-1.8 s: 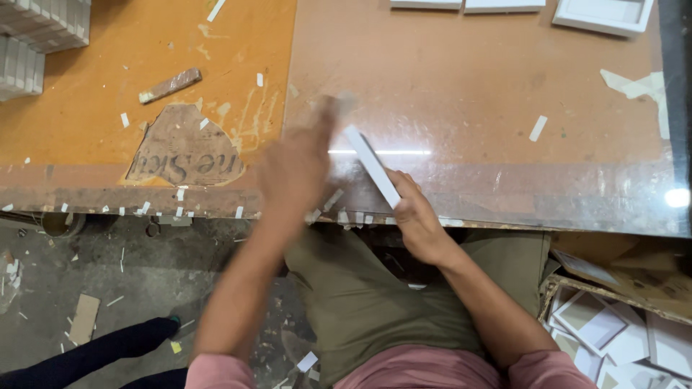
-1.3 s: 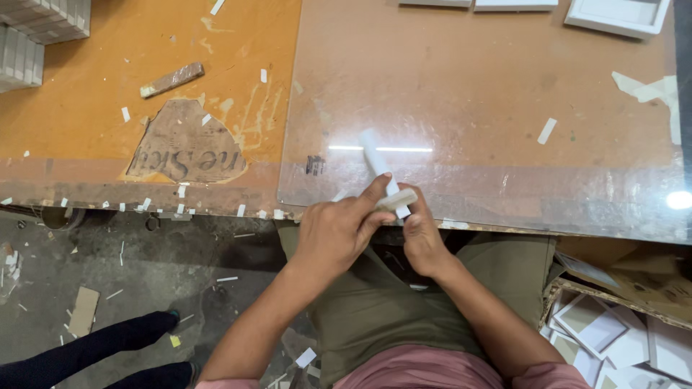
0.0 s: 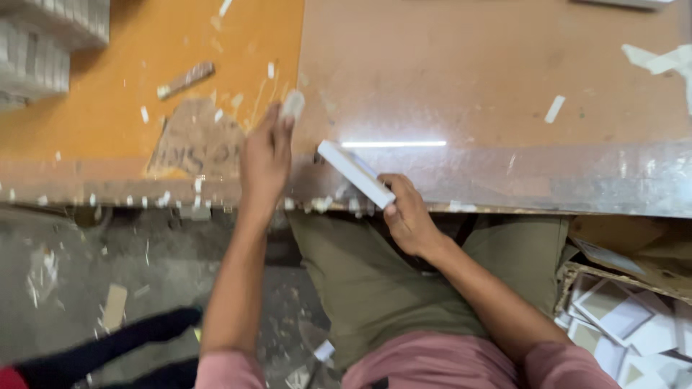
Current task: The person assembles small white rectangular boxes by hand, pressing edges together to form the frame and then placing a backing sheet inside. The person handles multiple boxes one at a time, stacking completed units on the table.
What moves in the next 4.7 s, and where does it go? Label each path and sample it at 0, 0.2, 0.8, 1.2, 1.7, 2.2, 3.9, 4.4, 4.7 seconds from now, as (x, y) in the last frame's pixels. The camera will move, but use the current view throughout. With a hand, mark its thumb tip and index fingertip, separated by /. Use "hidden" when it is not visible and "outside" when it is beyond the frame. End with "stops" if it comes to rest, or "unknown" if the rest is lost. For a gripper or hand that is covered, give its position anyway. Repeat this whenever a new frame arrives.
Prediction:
flat pale smoothing stick: (285, 117) (330, 172) (334, 133) (372, 110) (386, 85) (367, 164) (333, 161) (327, 157) (324, 158)
small white box tray: (356, 174) (368, 187) (377, 187) (408, 124) (400, 123) (394, 113) (649, 356) hidden hidden
small white box tray: (627, 2) (627, 2) (627, 2) (627, 2) (627, 2) (627, 2) (627, 2) outside (515, 67)
left hand: (293, 114)/(280, 99) (352, 187)/(333, 157) (336, 142)/(329, 122) (370, 120)/(370, 112) (400, 91)/(403, 84) (388, 150)/(397, 132) (344, 161)/(345, 152) (341, 160)/(339, 152) (339, 157)/(339, 143)
right hand: (390, 210)/(379, 181) (399, 217)/(370, 178) (380, 227)/(376, 187) (423, 165)/(493, 107) (402, 171)/(442, 77) (403, 161)/(439, 73) unknown

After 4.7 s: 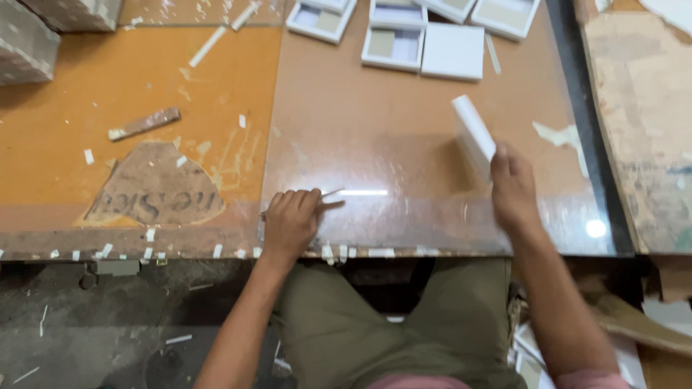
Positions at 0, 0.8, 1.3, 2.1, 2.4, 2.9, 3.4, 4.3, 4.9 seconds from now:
flat pale smoothing stick: (305, 202) (320, 166) (381, 212) (321, 201) (367, 253) (310, 153) (365, 233) (316, 135) (397, 247)
small white box tray: (476, 135) (365, 211) (354, 187) (357, 211) (367, 213) (365, 208) (377, 213) (375, 203) (358, 205)
left hand: (320, 201)/(321, 188) (337, 173)/(335, 151) (386, 214)/(379, 194) (344, 212)/(336, 179) (381, 260)/(378, 217) (325, 159)/(318, 149) (388, 246)/(365, 200) (335, 141)/(331, 141) (403, 255)/(400, 230)
right hand: (489, 155)/(479, 159) (384, 244)/(375, 231) (387, 222)/(374, 206) (381, 251)/(372, 225) (367, 255)/(364, 188) (367, 243)/(362, 194) (383, 264)/(370, 216) (390, 243)/(381, 226) (381, 260)/(369, 232)

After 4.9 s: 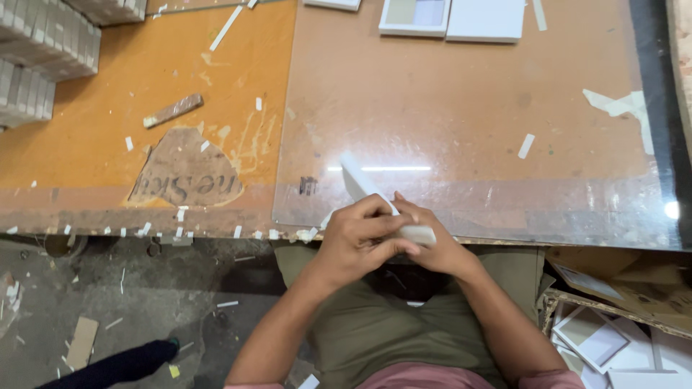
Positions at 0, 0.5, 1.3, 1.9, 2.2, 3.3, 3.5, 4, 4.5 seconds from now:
flat pale smoothing stick: (402, 231) (298, 157) (360, 250) (365, 264) (366, 243) (401, 185) (380, 161) (347, 178) (379, 186)
small white box tray: (365, 189) (365, 204) (390, 179) (389, 180) (391, 185) (389, 184) (406, 193) (388, 189) (367, 211)
left hand: (408, 240)/(405, 214) (309, 162)/(304, 150) (365, 252)/(370, 239) (377, 260)/(378, 236) (374, 247)/(373, 232) (421, 178)/(424, 173) (387, 160)/(389, 154) (353, 162)/(360, 170) (382, 173)/(382, 174)
right hand: (394, 245)/(383, 216) (387, 241)/(369, 222) (392, 230)/(383, 205) (394, 236)/(386, 207) (385, 250)/(393, 216) (399, 234)/(402, 218) (397, 230)/(404, 221) (408, 231)/(409, 220) (418, 226)/(437, 212)

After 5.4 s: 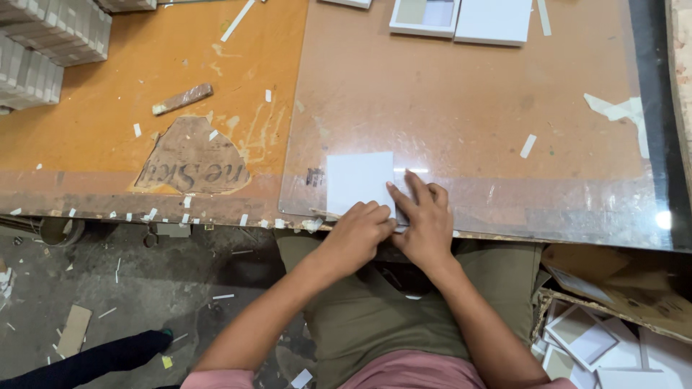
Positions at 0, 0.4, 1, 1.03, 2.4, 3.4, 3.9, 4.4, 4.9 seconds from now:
flat pale smoothing stick: (357, 223) (374, 144) (359, 239) (356, 244) (333, 202) (378, 206) (373, 248) (393, 261) (412, 286)
small white box tray: (360, 186) (367, 190) (370, 184) (369, 185) (367, 281) (413, 184) (630, 362) hidden hidden
small white box tray: (493, 19) (493, 19) (493, 19) (493, 19) (493, 19) (493, 19) (493, 19) outside (496, 69)
left hand: (381, 233)/(392, 224) (392, 161)/(402, 155) (369, 226)/(377, 207) (371, 227)/(378, 209) (329, 194)/(331, 192) (400, 203)/(403, 185) (375, 244)/(374, 233) (386, 263)/(387, 251) (405, 277)/(398, 278)
right hand: (394, 224)/(396, 183) (378, 225)/(396, 186) (383, 222)/(403, 186) (384, 223)/(403, 186) (357, 267)/(362, 224) (421, 228)/(422, 211) (603, 387)/(633, 361) (496, 67)/outside (482, 109)/(528, 40)

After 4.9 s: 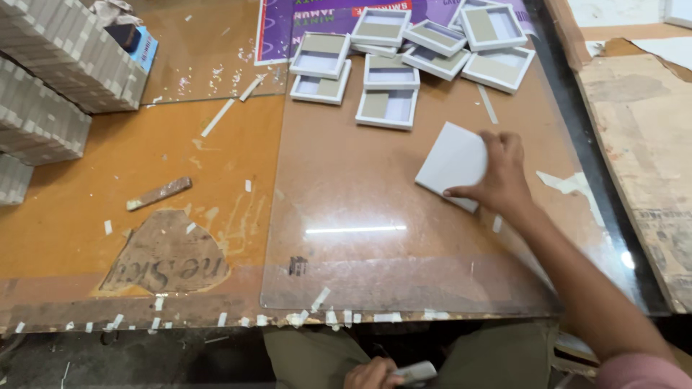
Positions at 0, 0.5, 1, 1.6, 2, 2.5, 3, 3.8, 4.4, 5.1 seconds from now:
flat pale smoothing stick: (405, 375) (411, 306) (349, 257) (401, 299) (343, 244) (395, 319) (314, 231) (382, 284) (371, 286) (389, 307)
small white box tray: (456, 165) (385, 302) (389, 311) (375, 273) (389, 292) (365, 278) (359, 295) (375, 266) (368, 263) (368, 277)
left hand: (398, 365)/(391, 367) (404, 316)/(401, 293) (352, 266)/(344, 265) (393, 316)/(390, 285) (358, 252)/(346, 218) (409, 331)/(385, 283) (329, 239)/(322, 224) (363, 285)/(378, 251) (371, 293)/(383, 274) (395, 318)/(377, 280)
right hand: (449, 194)/(479, 135) (395, 306)/(394, 283) (390, 300)/(388, 281) (384, 292)/(385, 286) (382, 289)/(381, 277) (384, 315)/(380, 289) (381, 305)/(366, 278) (381, 291)/(375, 263) (378, 286)/(373, 262) (382, 312)/(373, 269)

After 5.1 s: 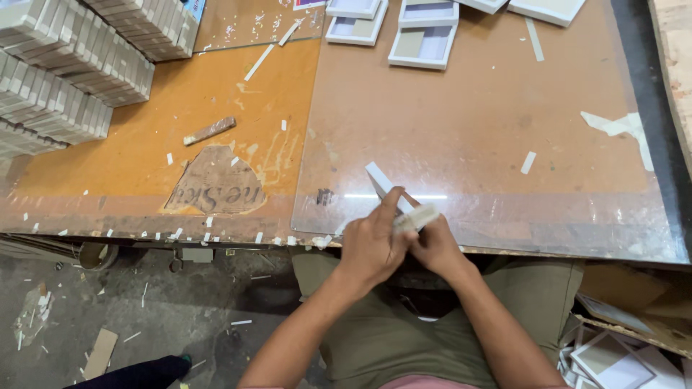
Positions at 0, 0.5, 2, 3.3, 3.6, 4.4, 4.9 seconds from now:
flat pale smoothing stick: (409, 220) (349, 149) (350, 158) (412, 222) (420, 179) (368, 214) (360, 211)
small white box tray: (391, 190) (393, 193) (410, 178) (425, 182) (431, 186) (607, 332) hidden
left hand: (413, 230)/(400, 195) (356, 154)/(348, 143) (345, 158)/(345, 154) (418, 227)/(427, 222) (432, 187)/(444, 179) (380, 223)/(383, 213) (375, 227)/(377, 209)
right hand: (404, 235)/(399, 195) (401, 217)/(397, 191) (422, 205)/(419, 203) (411, 221)/(477, 180) (415, 227)/(477, 182) (573, 359)/(665, 338) (424, 109)/(434, 74)

